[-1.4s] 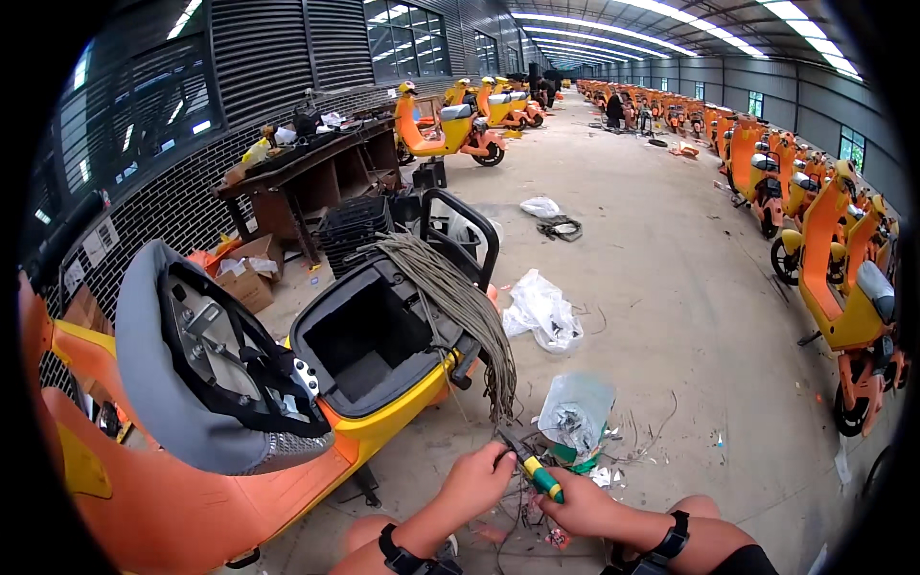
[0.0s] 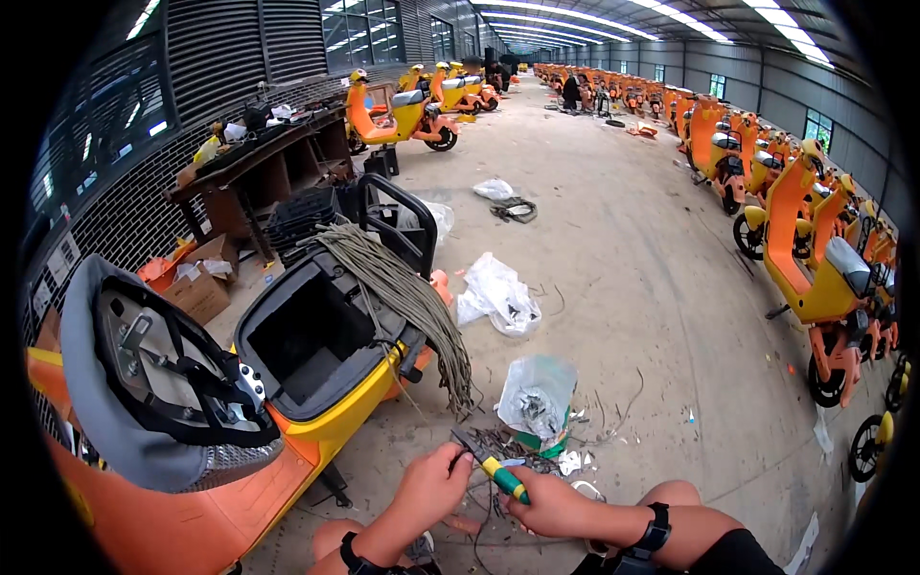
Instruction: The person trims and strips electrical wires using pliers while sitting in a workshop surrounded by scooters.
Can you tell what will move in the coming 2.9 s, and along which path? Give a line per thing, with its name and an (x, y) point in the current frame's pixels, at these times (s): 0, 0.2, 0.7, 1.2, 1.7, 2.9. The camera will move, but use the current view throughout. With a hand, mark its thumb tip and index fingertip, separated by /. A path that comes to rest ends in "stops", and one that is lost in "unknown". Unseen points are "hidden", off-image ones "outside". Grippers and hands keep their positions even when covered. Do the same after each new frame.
pliers with green and yellow handles: (492, 467) (492, 466) (491, 467) (492, 469) (494, 470) (516, 485)
left hand: (469, 459)/(462, 459) (471, 460)/(464, 460) (466, 460)/(461, 461) (467, 461)/(460, 460) (469, 460)/(464, 461) (476, 475)/(491, 491)
right hand: (505, 501)/(503, 474) (507, 502)/(503, 475) (507, 504)/(504, 475) (509, 507)/(505, 478) (510, 506)/(507, 481) (532, 516)/(525, 479)

